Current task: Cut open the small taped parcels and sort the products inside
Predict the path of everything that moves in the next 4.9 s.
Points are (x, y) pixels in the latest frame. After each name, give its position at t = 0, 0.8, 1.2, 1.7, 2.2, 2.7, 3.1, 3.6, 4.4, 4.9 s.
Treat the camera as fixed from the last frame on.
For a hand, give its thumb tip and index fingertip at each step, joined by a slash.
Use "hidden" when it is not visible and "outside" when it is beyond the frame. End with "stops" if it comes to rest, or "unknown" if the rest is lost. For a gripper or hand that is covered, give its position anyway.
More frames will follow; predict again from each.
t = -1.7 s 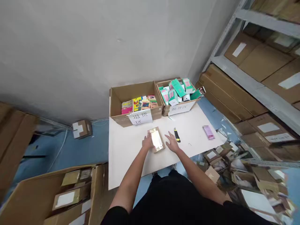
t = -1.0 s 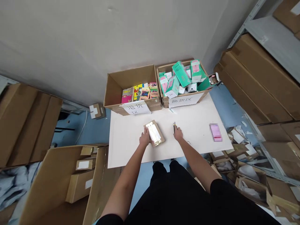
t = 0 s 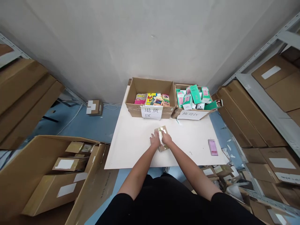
small taped cardboard parcel: (162, 138) (165, 139) (162, 139) (163, 139) (162, 139) (162, 139) (162, 140) (162, 140) (166, 139) (168, 142)
black and yellow utility knife: (164, 133) (178, 145) (178, 133) (180, 142) (178, 141) (181, 147) (178, 141) (179, 145) (178, 145) (183, 131)
left hand: (164, 146)/(159, 132) (164, 147)/(161, 132) (165, 148)/(160, 144) (165, 143)/(162, 136) (164, 144)/(162, 137) (163, 144)/(161, 136) (163, 143)/(161, 137) (162, 139)/(160, 134) (164, 145)/(168, 135) (168, 144)/(165, 136)
right hand: (162, 139)/(162, 131) (173, 147)/(180, 142) (173, 134)/(179, 130) (177, 138)/(176, 140) (176, 140)/(176, 142) (178, 144)/(178, 146) (177, 140)/(176, 142) (176, 142)/(177, 143) (173, 143)/(177, 143) (179, 131)/(180, 131)

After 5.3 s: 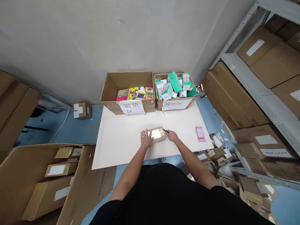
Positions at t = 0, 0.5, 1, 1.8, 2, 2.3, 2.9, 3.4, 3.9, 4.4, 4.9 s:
small taped cardboard parcel: (153, 135) (153, 135) (153, 135) (152, 135) (153, 136) (152, 136) (154, 133) (143, 133) (137, 134) (130, 135) (130, 135)
black and yellow utility knife: (168, 133) (170, 136) (170, 136) (169, 137) (170, 139) (172, 141) (162, 126) (152, 139) (140, 133) (128, 127) (132, 133)
left hand: (153, 137)/(151, 130) (153, 137)/(150, 130) (152, 137)/(150, 131) (152, 137)/(149, 131) (152, 138)/(149, 131) (151, 138)/(149, 131) (151, 142)/(149, 135) (138, 141)/(136, 136) (119, 140)/(118, 134) (131, 140)/(126, 129) (130, 140)/(125, 129)
right hand: (166, 132)/(167, 134) (166, 133)/(167, 136) (165, 133)/(169, 136) (165, 133)/(167, 136) (165, 135)/(168, 138) (167, 136)/(169, 139) (159, 124)/(161, 126) (151, 132)/(151, 137) unknown

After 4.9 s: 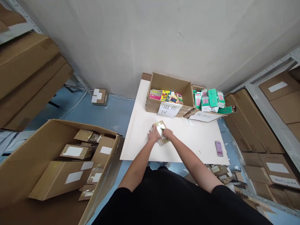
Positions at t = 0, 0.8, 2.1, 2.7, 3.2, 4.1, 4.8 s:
small taped cardboard parcel: (161, 133) (166, 134) (168, 134) (168, 134) (168, 134) (171, 134) (167, 135)
black and yellow utility knife: (164, 131) (181, 149) (184, 149) (182, 145) (182, 148) (182, 131) (181, 135)
left hand: (161, 138)/(156, 126) (167, 137)/(162, 129) (168, 139)/(168, 131) (168, 139)/(169, 131) (168, 138)/(168, 131) (165, 136)/(167, 131) (168, 144)/(167, 137)
right hand: (161, 135)/(162, 134) (180, 146)/(179, 149) (181, 141)/(182, 148) (181, 137)/(181, 143) (180, 141)/(181, 148) (178, 129)/(181, 131) (176, 135)/(180, 136)

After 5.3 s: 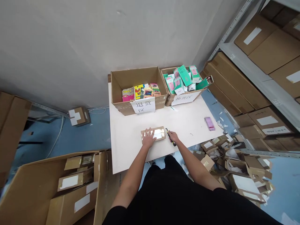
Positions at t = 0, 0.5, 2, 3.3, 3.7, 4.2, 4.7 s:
small taped cardboard parcel: (153, 135) (153, 135) (160, 133) (167, 133) (167, 133) (168, 133) (171, 133)
black and yellow utility knife: (171, 137) (172, 141) (181, 126) stops
left hand: (155, 138)/(153, 130) (155, 137)/(154, 130) (160, 132)/(153, 133) (162, 131)/(162, 135) (163, 132)/(161, 134) (169, 137)/(168, 137) (178, 146)/(172, 140)
right hand: (168, 131)/(169, 136) (166, 135)/(169, 140) (175, 131)/(173, 126) (168, 137)/(169, 129) (173, 135)/(172, 126) (176, 136)/(171, 134) (173, 126)/(167, 120)

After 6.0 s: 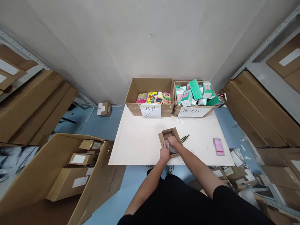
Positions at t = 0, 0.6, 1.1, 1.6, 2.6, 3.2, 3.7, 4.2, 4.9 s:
small taped cardboard parcel: (170, 142) (148, 134) (137, 135) (135, 133) stops
translucent white wrapping bag: (170, 144) (156, 134) (158, 136) (158, 139) (178, 141) stops
flat peach illustrated product box: hidden (163, 134) (162, 137) (160, 142) (161, 138) (163, 120) (168, 118) (166, 114) (173, 110)
left hand: (172, 158)/(169, 151) (144, 147)/(145, 145) (130, 147)/(133, 142) (151, 151)/(155, 148) (160, 140)/(159, 139) (163, 130)/(160, 121) (168, 130)/(165, 119) (179, 126)/(174, 116) (175, 118)/(172, 111)
right hand: (168, 141)/(167, 140) (165, 129)/(163, 128) (158, 146)/(158, 138) (163, 140)/(163, 136) (178, 148)/(178, 149) (174, 127)/(173, 121) (182, 128)/(181, 120) (179, 129)/(176, 121) (183, 120)/(182, 114)

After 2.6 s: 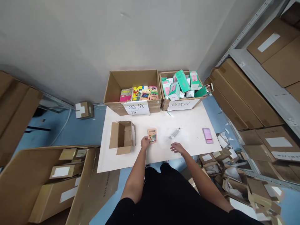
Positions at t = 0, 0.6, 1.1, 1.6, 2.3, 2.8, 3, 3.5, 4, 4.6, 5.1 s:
translucent white wrapping bag: (173, 136) (173, 136) (173, 136) (173, 136) (173, 136) (173, 136) (173, 136) (173, 136) (173, 136) (176, 137) (148, 128)
flat peach illustrated product box: (152, 136) (152, 118) (156, 116) (154, 112) (161, 107) (147, 105) (145, 98) (144, 96) stops
left hand: (151, 139)/(150, 138) (150, 133)/(146, 122) (155, 133)/(151, 121) (168, 127)/(162, 115) (162, 119)/(158, 110) (143, 113)/(140, 106) (136, 103)/(134, 97) (137, 116)/(136, 112) (163, 150)/(164, 145) (171, 147)/(173, 143) (129, 143)/(127, 137)
right hand: (170, 144)/(171, 145) (163, 127)/(162, 120) (171, 128)/(169, 120) (168, 130)/(164, 121) (171, 120)/(170, 112) (155, 109)/(155, 104) (148, 100)/(148, 96) (157, 110)/(157, 106) (180, 142)/(179, 136) (178, 141)/(174, 143) (148, 135)/(150, 132)

